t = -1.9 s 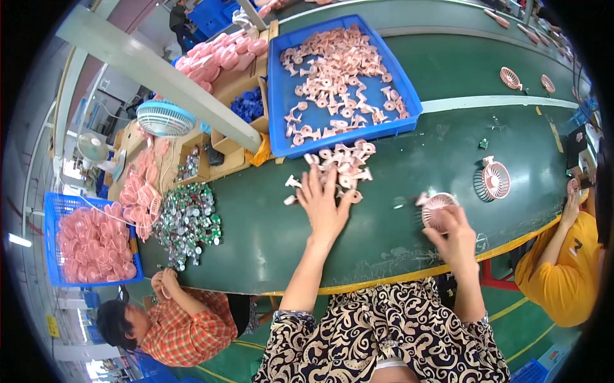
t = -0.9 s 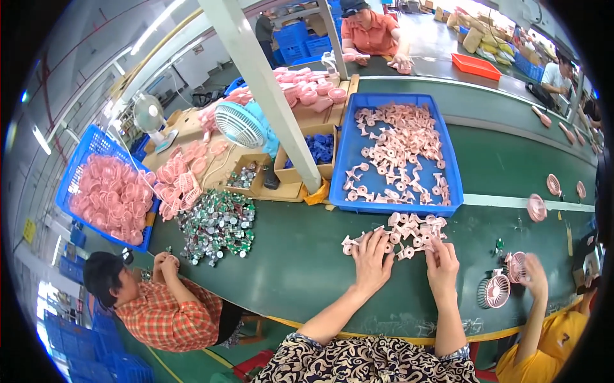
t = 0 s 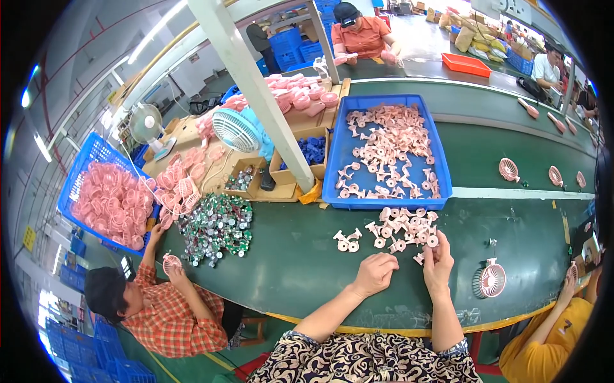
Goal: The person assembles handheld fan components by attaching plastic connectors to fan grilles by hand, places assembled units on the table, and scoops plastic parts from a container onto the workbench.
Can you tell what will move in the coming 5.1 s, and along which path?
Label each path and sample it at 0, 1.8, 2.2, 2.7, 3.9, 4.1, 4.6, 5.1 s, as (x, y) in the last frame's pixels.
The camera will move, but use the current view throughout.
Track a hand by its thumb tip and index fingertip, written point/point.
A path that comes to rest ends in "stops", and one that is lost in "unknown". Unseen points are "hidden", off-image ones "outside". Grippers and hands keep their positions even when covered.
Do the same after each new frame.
pink round fan grille: (172, 264) (352, 277) (352, 281) (375, 288) (381, 291) (441, 280) (495, 266) (495, 266)
pink round fan grille: hidden hidden hidden hidden (226, 251) (226, 251) (226, 251) (256, 259)
pink plastic connector: (429, 246) (448, 266) (448, 267) (364, 295) hidden hidden hidden hidden
left hand: (389, 266)/(394, 268) (333, 295)/(334, 287) (328, 287)/(325, 283) (345, 294)/(346, 293) (362, 292)/(354, 279) (342, 284)/(339, 272) (247, 271)/(236, 262) (247, 274)/(244, 271)
right hand: (428, 247)/(437, 230) (450, 268)/(457, 261) (450, 271)/(458, 262) (374, 300)/(378, 291) (374, 315)/(382, 296) (432, 296)/(442, 284) (411, 261)/(406, 246) (410, 280)/(413, 265)

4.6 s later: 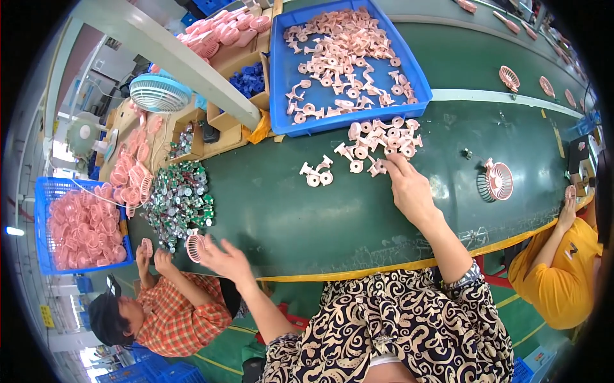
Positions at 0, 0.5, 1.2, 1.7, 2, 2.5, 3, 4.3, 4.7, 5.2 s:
pink round fan grille: (196, 248) (212, 237) (344, 223) (343, 224) (353, 226) stops
pink plastic connector: hidden (403, 206) (415, 208) (414, 207) (379, 222) (359, 240) (368, 248) (360, 230) (365, 232) (383, 248)
left hand: (220, 241)/(206, 236) (223, 243)/(219, 240) (317, 242)/(316, 216) (318, 233)/(314, 222) (326, 234)/(323, 226) (353, 248)/(356, 224) (357, 243)/(360, 233) (345, 229)/(344, 222) (351, 232)/(351, 223) (377, 246)/(381, 237)
right hand: (397, 180)/(387, 163) (401, 202)/(401, 184) (421, 209)/(423, 194) (420, 211)/(424, 195) (384, 229)/(389, 214) (368, 254)/(366, 239) (373, 245)/(375, 236) (443, 180)/(443, 177) (415, 185)/(411, 186) (387, 261)/(380, 256)

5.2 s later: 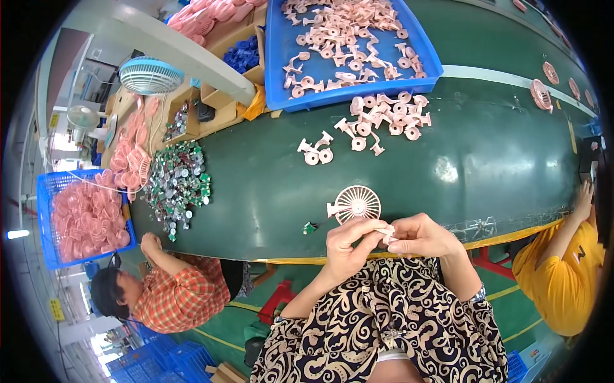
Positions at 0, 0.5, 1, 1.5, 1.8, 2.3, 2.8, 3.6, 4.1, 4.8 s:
pink round fan grille: (357, 205) (357, 209) (362, 210) (364, 213) (364, 212) (365, 212) (487, 167) (511, 164) stops
pink round fan grille: hidden hidden hidden (151, 244) (151, 244) (151, 244) (151, 244) (266, 209) (333, 212) (341, 207)
pink plastic connector: (386, 234) (423, 188) (407, 191) (353, 215) (351, 215) hidden hidden hidden hidden hidden
left hand: (378, 232)/(383, 222) (329, 219)/(324, 207) (333, 217)/(330, 211) (336, 217)/(334, 216) (337, 213)/(335, 214) (348, 208)/(331, 191) (225, 204)/(207, 200) (289, 229)/(287, 218) (338, 243)/(336, 210) (320, 215)/(316, 207)
right hand: (389, 248)/(383, 242) (427, 194)/(434, 183) (413, 205)/(421, 190) (366, 218)/(370, 210) (372, 219)/(370, 211) (363, 224)/(368, 212) (452, 184)/(460, 172) (392, 186)/(395, 168) (409, 190)/(409, 176) (405, 203)/(411, 187)

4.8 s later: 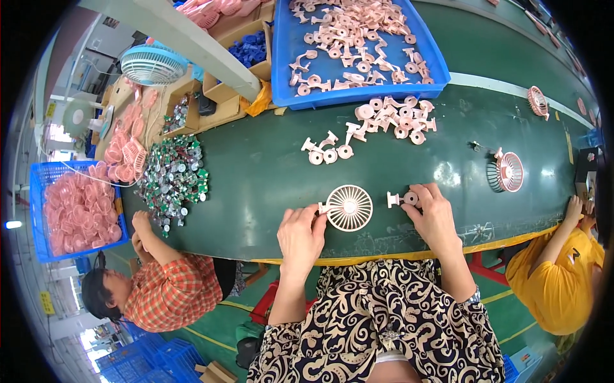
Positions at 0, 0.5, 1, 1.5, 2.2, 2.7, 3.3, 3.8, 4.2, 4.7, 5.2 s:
pink round fan grille: (348, 208) (371, 216) (369, 213) (368, 220) (370, 215) (418, 201) (523, 169) stops
pink plastic connector: (402, 199) (358, 220) hidden hidden hidden hidden hidden hidden hidden hidden hidden
pink plastic connector: hidden hidden hidden hidden hidden hidden hidden hidden hidden (410, 117) (421, 110)
left hand: (321, 216)/(317, 207) (338, 222)/(339, 217) (344, 212)/(338, 208) (355, 209)/(332, 190) (358, 205)/(340, 190) (343, 203)/(326, 187) unknown
right hand: (407, 206)/(413, 190) (369, 224)/(374, 213) (370, 219)/(375, 215) (371, 220)/(375, 216) (370, 217)/(373, 210) (413, 220)/(421, 197) (453, 138)/(458, 126) (406, 138)/(410, 128) (425, 124)/(427, 119) (408, 121)/(415, 114) (426, 115)/(427, 100)

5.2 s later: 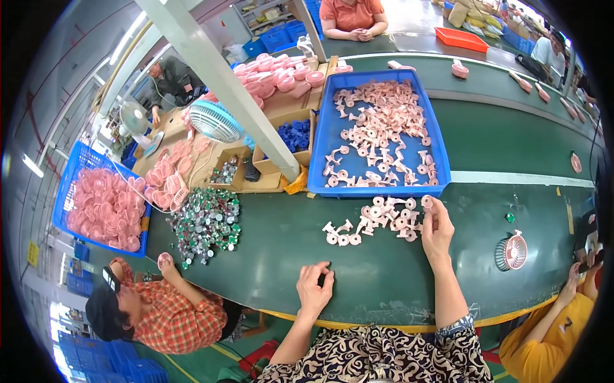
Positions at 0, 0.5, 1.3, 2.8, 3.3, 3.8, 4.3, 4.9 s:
pink plastic connector: (426, 206) (450, 211) (442, 214) (439, 214) stops
right hand: (429, 211)/(431, 198) (451, 210)/(452, 198) (444, 213)/(453, 198) (444, 217)/(448, 208) (441, 217)/(445, 212) stops

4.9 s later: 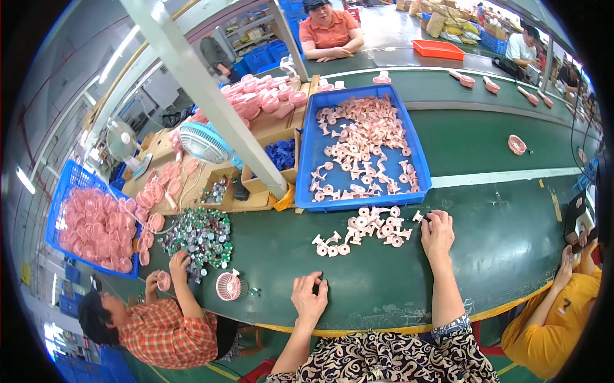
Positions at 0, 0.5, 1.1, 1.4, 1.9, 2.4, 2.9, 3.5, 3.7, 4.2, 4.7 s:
pink round fan grille: (228, 285) (228, 285) (242, 277) (338, 280) (357, 281) (358, 282) stops
pink plastic connector: (422, 219) (427, 213) (427, 217) (423, 218) (425, 218) (432, 218) (397, 255) (351, 292) hidden hidden hidden
left hand: (323, 282)/(319, 275) (269, 279)/(262, 271) (267, 281)/(255, 285) (343, 302)/(327, 281) (328, 296)/(322, 281) (329, 292)/(327, 289) (334, 293)/(335, 289) (335, 291)/(334, 292) (341, 287)/(338, 287) (347, 285)/(339, 279) (346, 285)/(340, 281)
right hand: (425, 222)/(428, 217) (430, 216)/(433, 211) (429, 219)/(432, 214) (427, 219)/(429, 215) (424, 221)/(430, 216) (430, 227)/(435, 217) (400, 264)/(408, 254) (361, 295)/(363, 288) stops

